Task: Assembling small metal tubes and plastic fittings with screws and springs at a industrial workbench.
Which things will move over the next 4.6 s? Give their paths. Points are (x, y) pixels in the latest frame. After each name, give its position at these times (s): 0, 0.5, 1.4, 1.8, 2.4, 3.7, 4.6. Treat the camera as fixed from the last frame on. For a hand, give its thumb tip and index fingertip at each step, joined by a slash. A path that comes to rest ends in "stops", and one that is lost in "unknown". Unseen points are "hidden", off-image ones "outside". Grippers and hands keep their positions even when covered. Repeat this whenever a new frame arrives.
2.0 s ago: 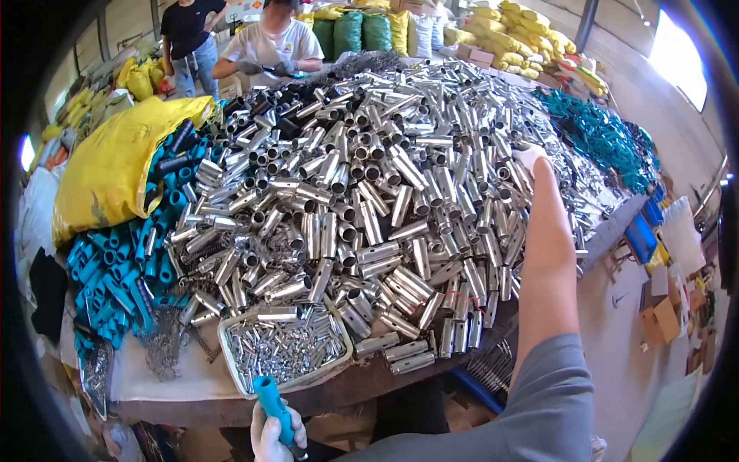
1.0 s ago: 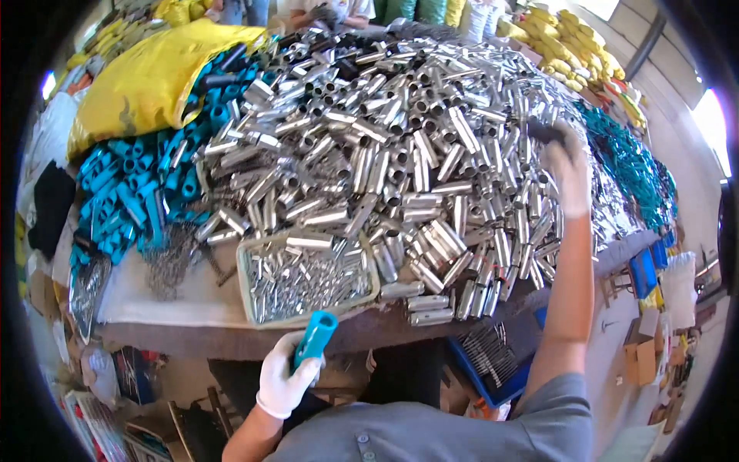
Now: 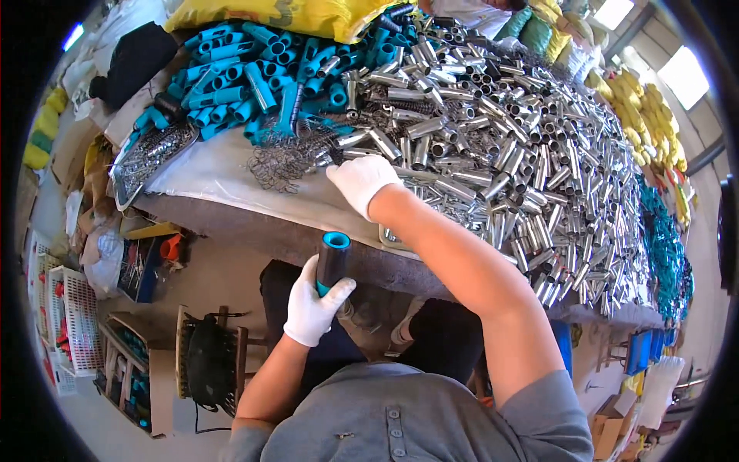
teal plastic tool body with metal core: (335, 245) (375, 301) (329, 225) (325, 230) (362, 346) (370, 339) (348, 322)
smooth black sleeve: (331, 266) (392, 290) (330, 228) (329, 218) (385, 343) (392, 331) (364, 313)
coil spring: (336, 156) (336, 165) (337, 182) (334, 179) hidden hidden hidden
teal plastic end handle: hidden hidden (269, 135) (350, 102) (444, 332) (454, 326) (449, 307)
left hand: (351, 283)/(334, 265) (402, 320)/(391, 265) (347, 249)/(342, 231) (347, 237)/(341, 218) (384, 374)/(381, 341) (386, 342)/(390, 319) (374, 328)/(367, 301)
right hand: (351, 186)/(347, 182) (422, 281)/(425, 272) (293, 118)/(278, 120) (358, 122)/(358, 104) (454, 349)/(444, 329) (469, 300)/(455, 289) (491, 333)/(460, 303)

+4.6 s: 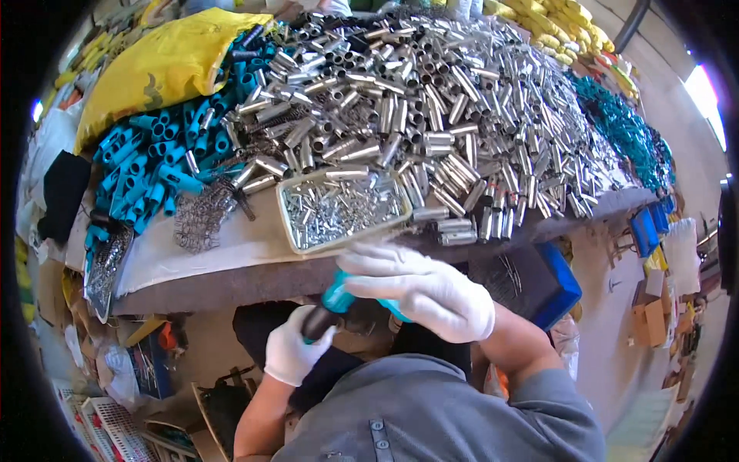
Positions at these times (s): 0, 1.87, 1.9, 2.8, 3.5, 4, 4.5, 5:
teal plastic tool body with metal core: (308, 336) (315, 304) (318, 306) (321, 310) (254, 277) (248, 282) (244, 281) (303, 321)
smooth black sleeve: (319, 322) (328, 336) (329, 337) (307, 342) (267, 302) (264, 302) (264, 302) hidden
teal plastic end handle: (343, 293) (340, 363) (340, 363) (297, 361) (276, 318) (282, 311) (284, 310) (286, 367)
stepped metal nozzle: hidden hidden hidden (349, 264) (230, 217) (217, 234) (210, 234) (319, 286)
black ribbed grip: hidden hidden hidden hidden hidden hidden (354, 11) (310, 259)
left hand: (335, 332)/(317, 310) (295, 294)/(313, 268) (301, 297)/(319, 271) (328, 309)/(350, 287) (236, 266)/(258, 246) (224, 270)/(250, 257) (221, 275)/(243, 259) (310, 312)/(328, 294)
right hand: (403, 303)/(353, 285) (418, 173)/(410, 170) (419, 173)/(410, 170) (360, 272)/(341, 246) (235, 144)/(231, 130) (358, 38)/(354, 32) (345, 12)/(357, 1) (324, 268)/(301, 238)

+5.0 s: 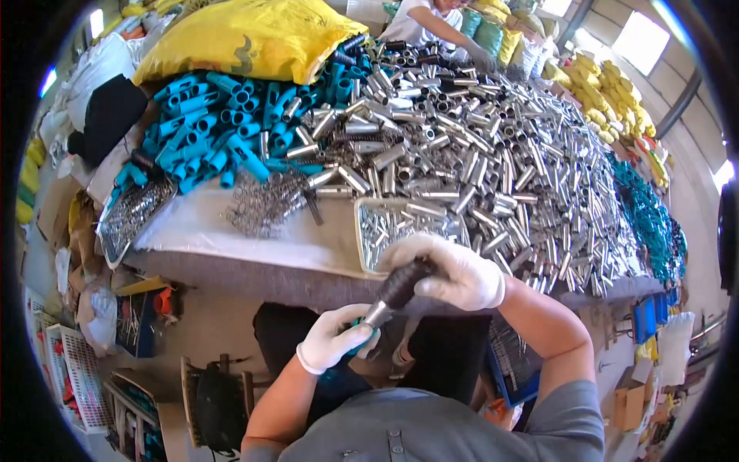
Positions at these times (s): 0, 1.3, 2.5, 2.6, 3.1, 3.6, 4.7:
teal plastic tool body with metal core: (357, 336) (398, 375) (394, 375) (395, 377) (328, 347) (360, 340) hidden
smooth black sleeve: hidden hidden hidden hidden (366, 374) (381, 351) hidden
teal plastic end handle: (327, 377) (331, 378) hidden hidden (407, 394) (414, 363) hidden
stepped metal nozzle: (382, 307) (471, 352) (457, 334) (462, 340) (259, 288) (321, 311) hidden
black ribbed grip: (404, 283) (449, 365) (434, 353) (436, 357) (281, 303) hidden hidden
left hand: (371, 330)/(385, 317) (418, 381)/(420, 368) (414, 374)/(414, 378) (414, 376)/(416, 380) (275, 300)/(278, 274) (334, 312)/(342, 320) (404, 332)/(394, 329)
right hand: (418, 294)/(396, 262) (466, 347)/(460, 323) (484, 332)/(474, 301) (468, 357)/(471, 301) (408, 414)/(397, 373) (409, 378)/(416, 357) (393, 368)/(398, 363)

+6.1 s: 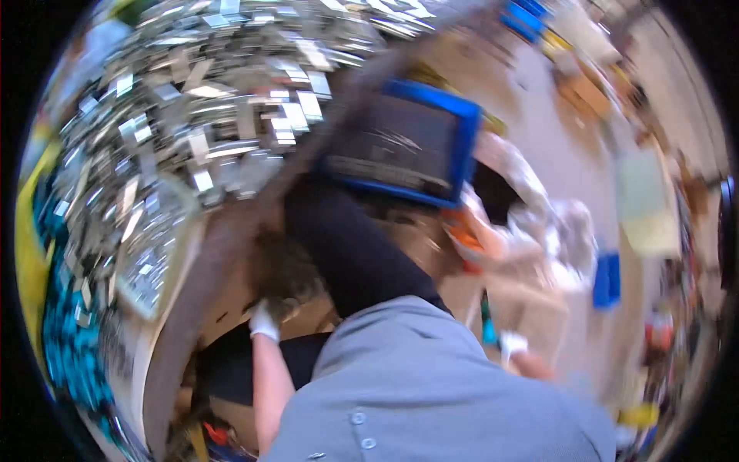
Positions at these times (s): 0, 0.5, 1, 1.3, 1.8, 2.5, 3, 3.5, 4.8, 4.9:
steel tube with holes: hidden (79, 302) (84, 294) (86, 313) (79, 324) (79, 339) (133, 395) (122, 409) (128, 389) (130, 388)
slotted steel cylinder with rod: hidden hidden hidden hidden hidden hidden (158, 344) (174, 348) (189, 351) (189, 349)
left hand: (272, 312)/(273, 303) (161, 334)/(155, 320) (112, 296)/(106, 292) (104, 304)/(92, 304) (100, 332)/(81, 327) (102, 344)/(100, 329) (140, 369)/(137, 355) (131, 388)/(130, 370) (156, 365)/(151, 339) (157, 366)/(152, 342)
right hand: (500, 342)/(502, 340) (302, 233)/(302, 229) (121, 326)/(120, 312) (119, 139)/(123, 135) outside (149, 72)/(140, 75) (173, 305)/(158, 314) (194, 314)/(179, 319) (228, 349)/(184, 323) (228, 348)/(190, 324)

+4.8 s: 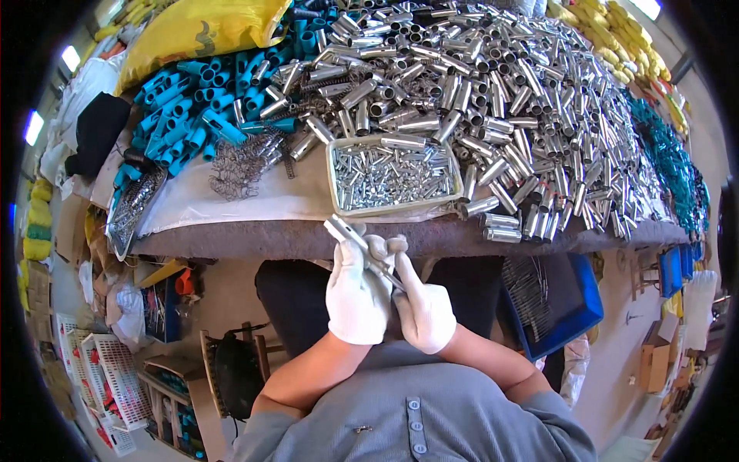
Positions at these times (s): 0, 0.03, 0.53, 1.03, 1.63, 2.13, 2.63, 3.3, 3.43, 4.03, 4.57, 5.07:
steel tube with holes: (346, 234) (345, 237) (379, 250) (422, 314) (416, 312) (409, 308) (420, 308) (383, 316) (381, 317) (386, 327) (385, 323) (378, 316)
slotted steel cylinder with rod: (379, 267) (378, 266) (391, 298) (435, 293) (436, 291) (426, 286) (448, 286) (417, 302) (416, 302) (420, 313) (416, 306) (408, 291)
flat metal blade: hidden hidden hidden hidden hidden hidden (518, 276) (458, 281) (456, 279) (454, 296) (439, 293) (421, 279)
left hand: (344, 241)/(360, 225) (340, 241)/(357, 226) (381, 271)/(401, 251) (429, 307)/(439, 297) (423, 300)/(428, 289) (415, 296)/(420, 284) (427, 294)/(440, 286) (397, 307)/(413, 299) (396, 305)/(413, 299) (401, 316)/(422, 309) (396, 311)/(420, 302) (386, 303)/(404, 296)
right hand: (397, 297)/(400, 251) (399, 297)/(399, 256) (416, 303)/(419, 308) (448, 271)/(431, 268) (512, 289)/(512, 288) (511, 283)/(515, 290) (533, 286)/(535, 278) (460, 288)/(460, 277) (460, 290)/(460, 279) (444, 315)/(442, 302) (445, 290)/(442, 284) (425, 276)/(417, 277)

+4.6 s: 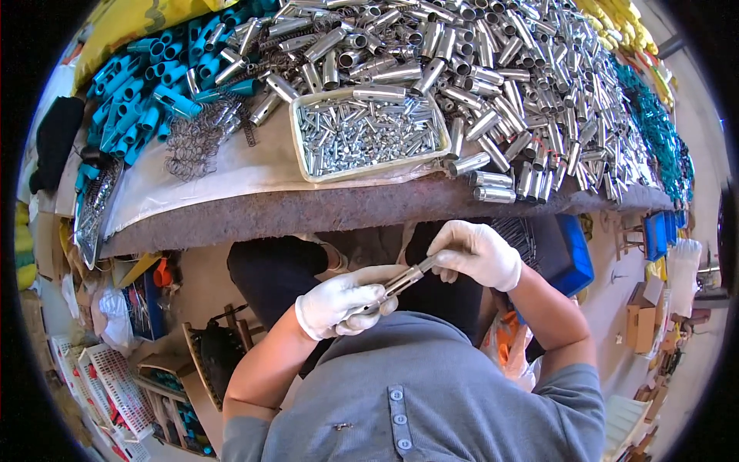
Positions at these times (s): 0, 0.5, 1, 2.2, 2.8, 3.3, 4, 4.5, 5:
steel tube with holes: (372, 301) (362, 294) (325, 280) (277, 261) (319, 275) (293, 263) (270, 250) (284, 275) (254, 274)
slotted steel cylinder with rod: (404, 280) (393, 263) (344, 242) (287, 216) (344, 250) (325, 246) (291, 208) (293, 229) (253, 226)
flat metal blade: (428, 263) (407, 249) hidden hidden hidden hidden hidden hidden hidden
left hand: (382, 288)/(408, 274) (371, 279)/(390, 269) (325, 272)/(344, 247) (268, 246)/(290, 217) (325, 264)/(333, 247) (310, 265)/(307, 250) (286, 242)/(272, 228) (275, 257)/(291, 252) (238, 251)/(256, 243)
right hand: (435, 260)/(431, 253) (411, 245)/(402, 247) (378, 158)/(369, 147) (338, 143)/(310, 126) (353, 275)/(324, 244) (360, 219)/(364, 213) (335, 187)/(318, 145) (292, 25)/(285, 8) (222, 72)/(222, 61)

